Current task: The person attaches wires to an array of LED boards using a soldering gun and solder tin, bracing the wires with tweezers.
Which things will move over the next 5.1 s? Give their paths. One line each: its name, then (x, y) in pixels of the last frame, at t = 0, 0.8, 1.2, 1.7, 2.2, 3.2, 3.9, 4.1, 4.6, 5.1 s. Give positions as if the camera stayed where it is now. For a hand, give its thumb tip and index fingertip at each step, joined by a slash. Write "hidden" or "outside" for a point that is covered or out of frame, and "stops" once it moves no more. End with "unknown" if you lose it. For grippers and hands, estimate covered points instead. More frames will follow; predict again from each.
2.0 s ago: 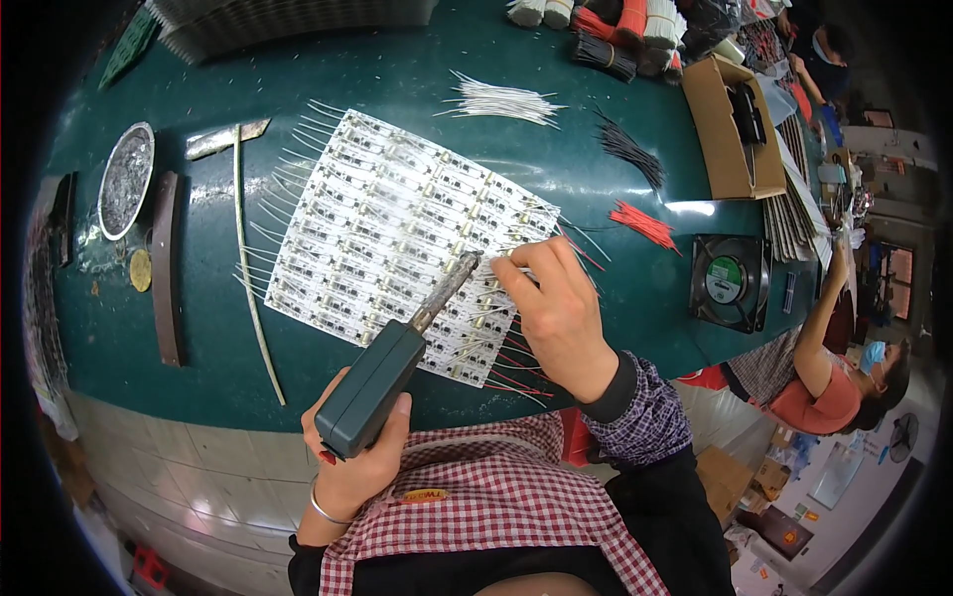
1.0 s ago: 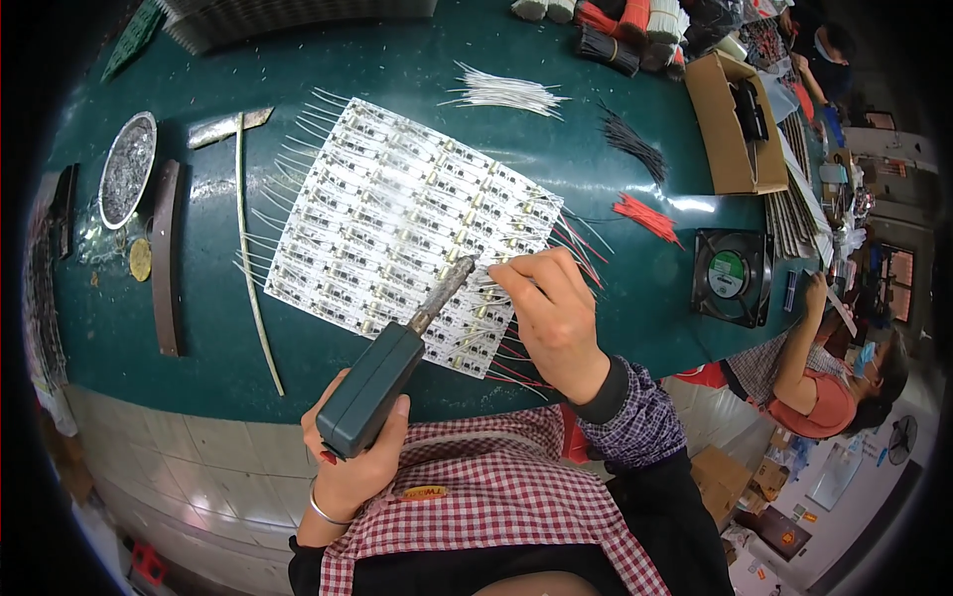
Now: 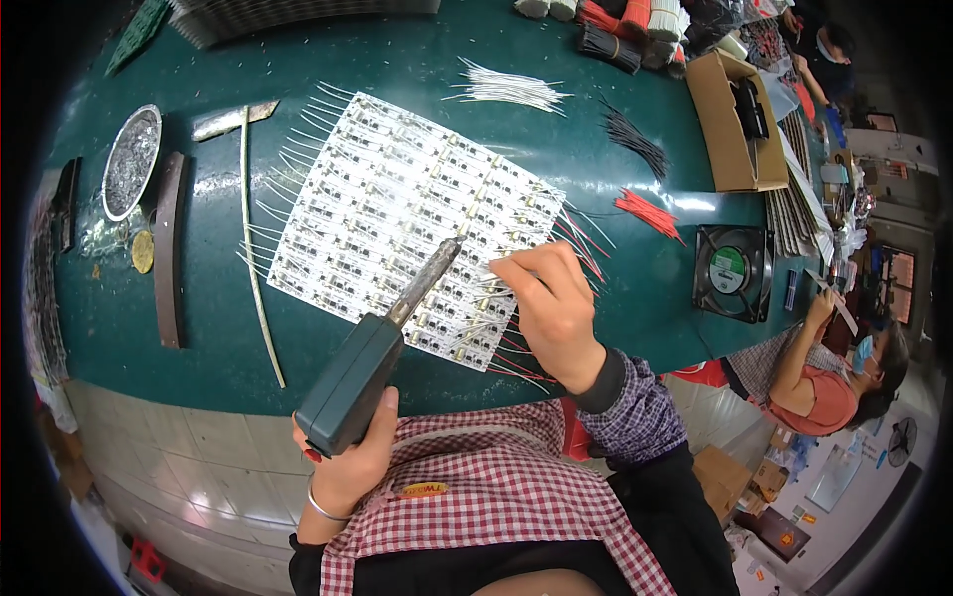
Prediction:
dark green soldering gun: (362, 371) (357, 370) (356, 367) (340, 369) (319, 380) (367, 376) (379, 379) (384, 377) stops
small bunch of white wires: (493, 265) (495, 270) (497, 276) (617, 176) (580, 205) (501, 268) stops
left hand: (386, 403)/(365, 367) (383, 397)/(365, 367) (380, 396)/(362, 363) (367, 392)/(352, 368) (361, 406)/(334, 374) (401, 403)/(385, 388) (402, 400)/(391, 382) stops
right hand: (517, 292)/(504, 264) (525, 307)/(501, 267) (515, 318)/(498, 275) (643, 197)/(628, 161) (603, 186)/(598, 184) (524, 291)/(505, 265) (525, 295)/(507, 267) (524, 294)/(508, 267) (520, 294)/(506, 268) (531, 290)/(509, 267)

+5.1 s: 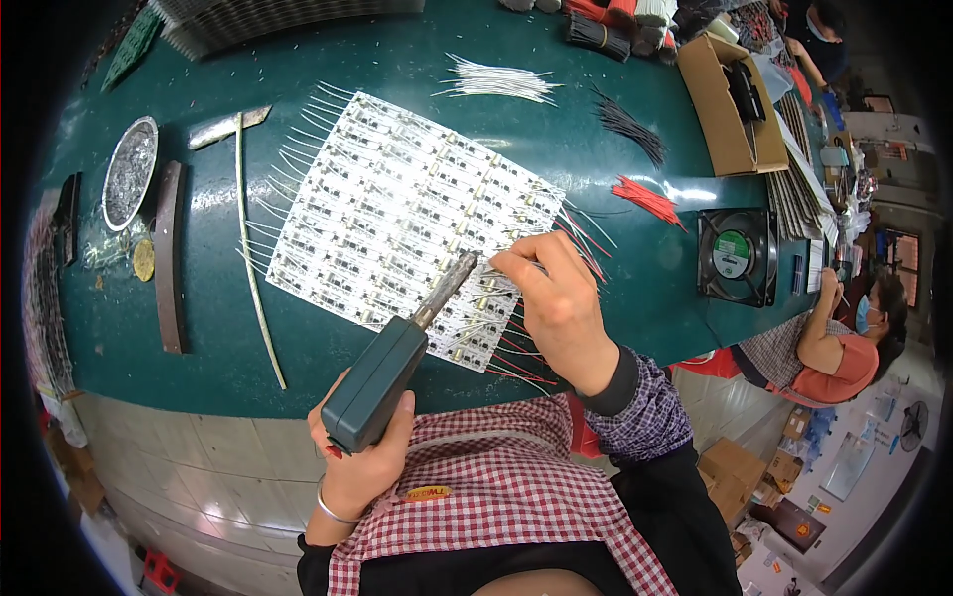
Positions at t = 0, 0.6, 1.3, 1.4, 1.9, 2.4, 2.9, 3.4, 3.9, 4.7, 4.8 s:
dark green soldering gun: (384, 372) (377, 378) (375, 379) (376, 379) (374, 390) (378, 390) (375, 390) (384, 388) (376, 391) (367, 395) (364, 396)
small bunch of white wires: (497, 261) (495, 262) (494, 267) (494, 269) (488, 277) (488, 277) (487, 276) (486, 273) (489, 273) (484, 282) (482, 282)
left hand: (404, 401)/(395, 383) (403, 403)/(393, 388) (405, 407)/(392, 392) (404, 406)/(390, 390) (397, 412)/(384, 392) (399, 417)/(390, 399) (397, 417)/(387, 400) (400, 412)/(393, 396) (398, 417)/(388, 400) (398, 420)/(383, 404) (397, 422)/(383, 407)
right hand: (530, 283)/(506, 260) (529, 282)/(506, 260) (525, 291)/(504, 265) (524, 292)/(503, 266) (522, 302)/(499, 277) (519, 305)/(497, 279) (515, 304)/(494, 276) (527, 295)/(497, 271) (518, 297)/(497, 272) (511, 300)/(496, 283) (510, 302)/(494, 285)

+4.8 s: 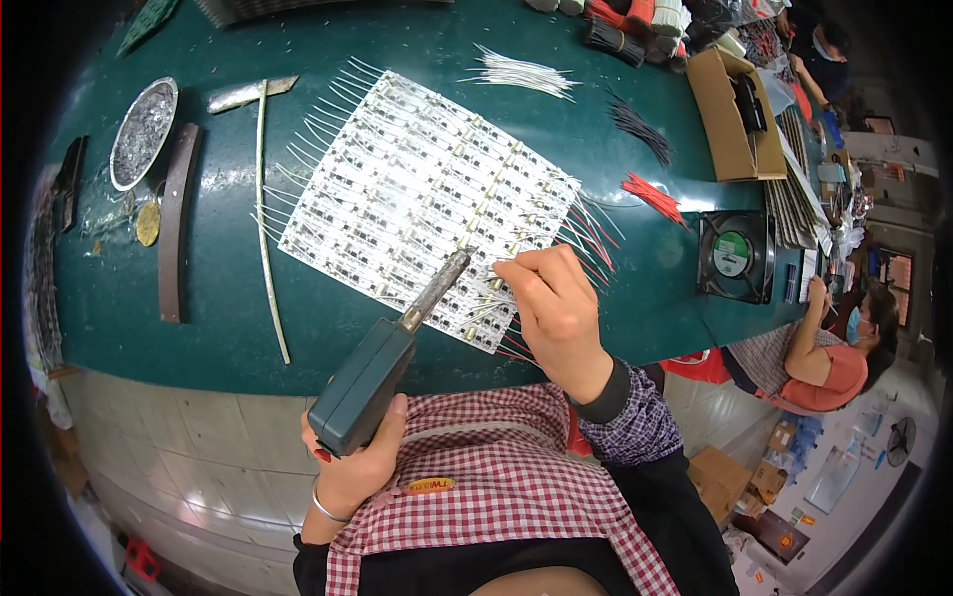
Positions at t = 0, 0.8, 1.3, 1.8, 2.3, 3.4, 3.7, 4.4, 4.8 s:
dark green soldering gun: (371, 374) (372, 376) (372, 379) (353, 375) (344, 372) (346, 376) (352, 381) (369, 386) (376, 386)
small bunch of white wires: (496, 264) (496, 274) (494, 270) (574, 153) (551, 134) (501, 269) (490, 275) stops
left hand: (403, 402)/(389, 387) (403, 405)/(388, 390) (401, 409)/(387, 394) (388, 401)/(372, 386) (373, 402)/(355, 371) (376, 405)/(358, 375) (381, 410)/(363, 379) (397, 415)/(389, 402) (400, 412)/(389, 394)
right hand: (521, 285)/(508, 267) (523, 294)/(504, 271) (523, 296)/(507, 271) (596, 171)/(586, 156) (576, 139)/(573, 139) (517, 266)/(517, 257) (518, 290)/(503, 276) (518, 301)/(501, 277) (519, 298)/(501, 275)

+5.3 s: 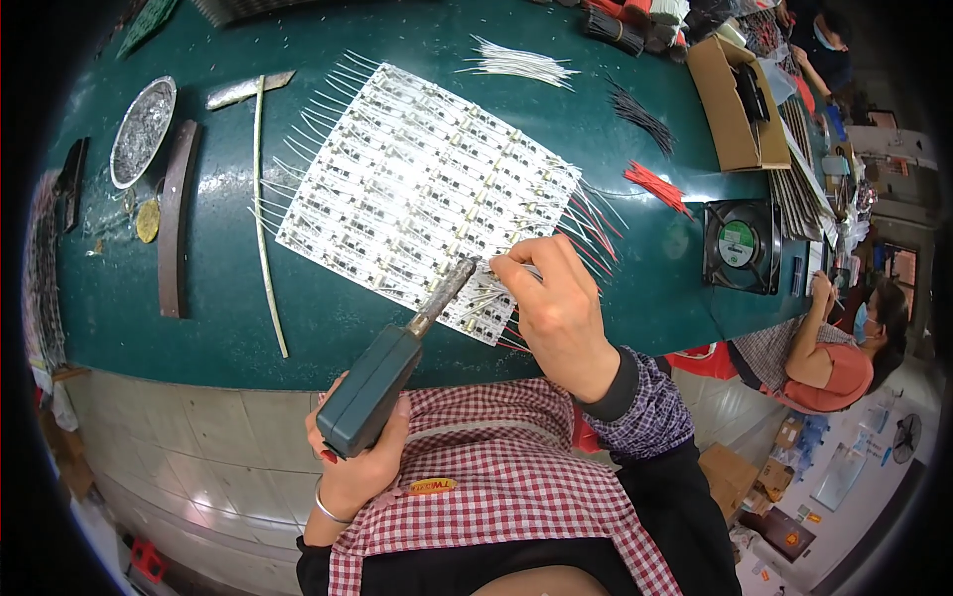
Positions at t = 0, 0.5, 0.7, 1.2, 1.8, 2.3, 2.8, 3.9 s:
small bunch of white wires: (496, 262) (492, 261) (492, 262) (492, 260) (490, 273) stops
right hand: (521, 286)/(503, 264) (521, 283)/(502, 262) (521, 284)/(502, 261) (520, 285)/(502, 261) (522, 291)/(506, 268) (520, 301)/(497, 279) stops

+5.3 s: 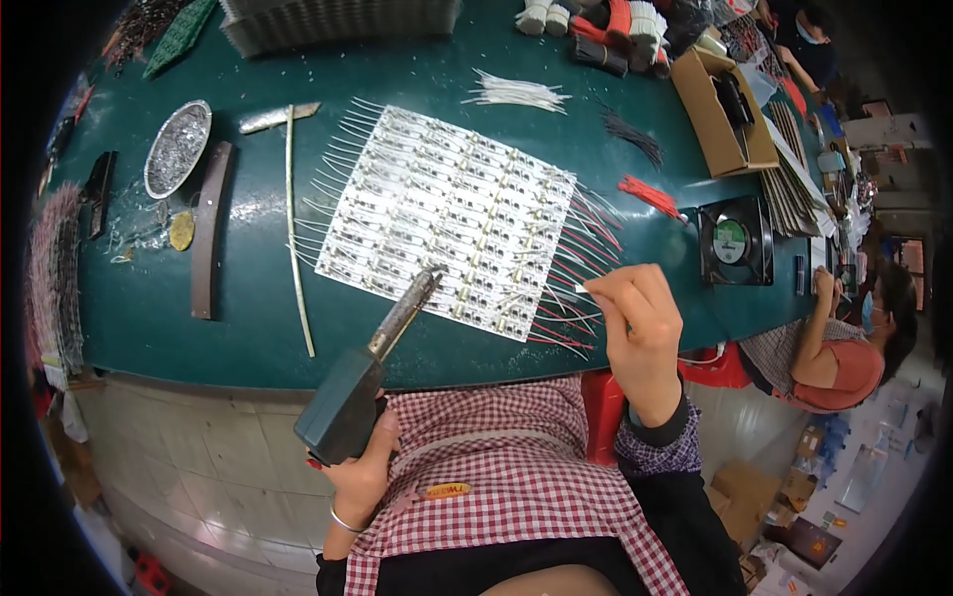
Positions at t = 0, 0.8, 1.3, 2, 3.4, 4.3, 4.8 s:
dark green soldering gun: (350, 393) (370, 407) (366, 409) (397, 411) (398, 413) (387, 420) (386, 423)
small bunch of white wires: (582, 288) (497, 306) (499, 312) (503, 301) hidden (497, 319) (501, 316)
left hand: (391, 413)/(370, 387) (407, 430)/(388, 409) (404, 430)/(386, 409) (422, 431)/(413, 417) (423, 436)/(411, 418) (419, 443)/(402, 420) (415, 447)/(398, 424)
right hand: (599, 300)/(591, 289) (520, 324)/(505, 309) (518, 329)/(504, 311) (534, 317)/(509, 300) unknown

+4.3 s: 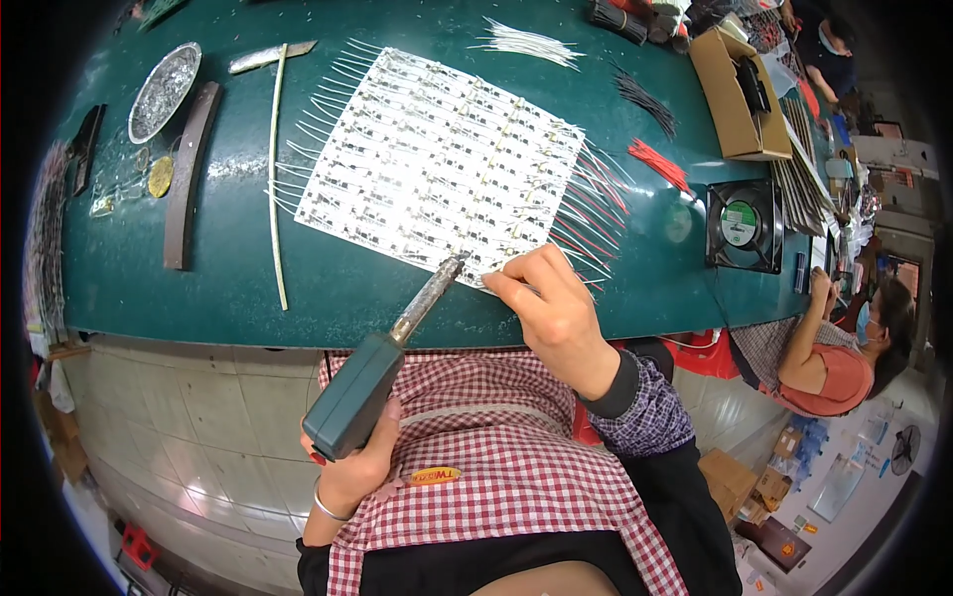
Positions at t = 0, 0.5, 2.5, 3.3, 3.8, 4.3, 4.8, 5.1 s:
dark green soldering gun: (363, 383) (362, 387) hidden (241, 205) (240, 211) (237, 213) (227, 213) (242, 212)
small bunch of black wires: (645, 101) (645, 101) (645, 101) (625, 96) (632, 99) (635, 100) (639, 99) (617, 100)
right hand: (513, 301)/(499, 278) (517, 294)/(501, 274) (596, 113)/(593, 109) (643, 111)/(639, 100) (647, 110)/(650, 105) (655, 106)/(658, 99) (655, 107)/(655, 94) (643, 117)/(634, 103)

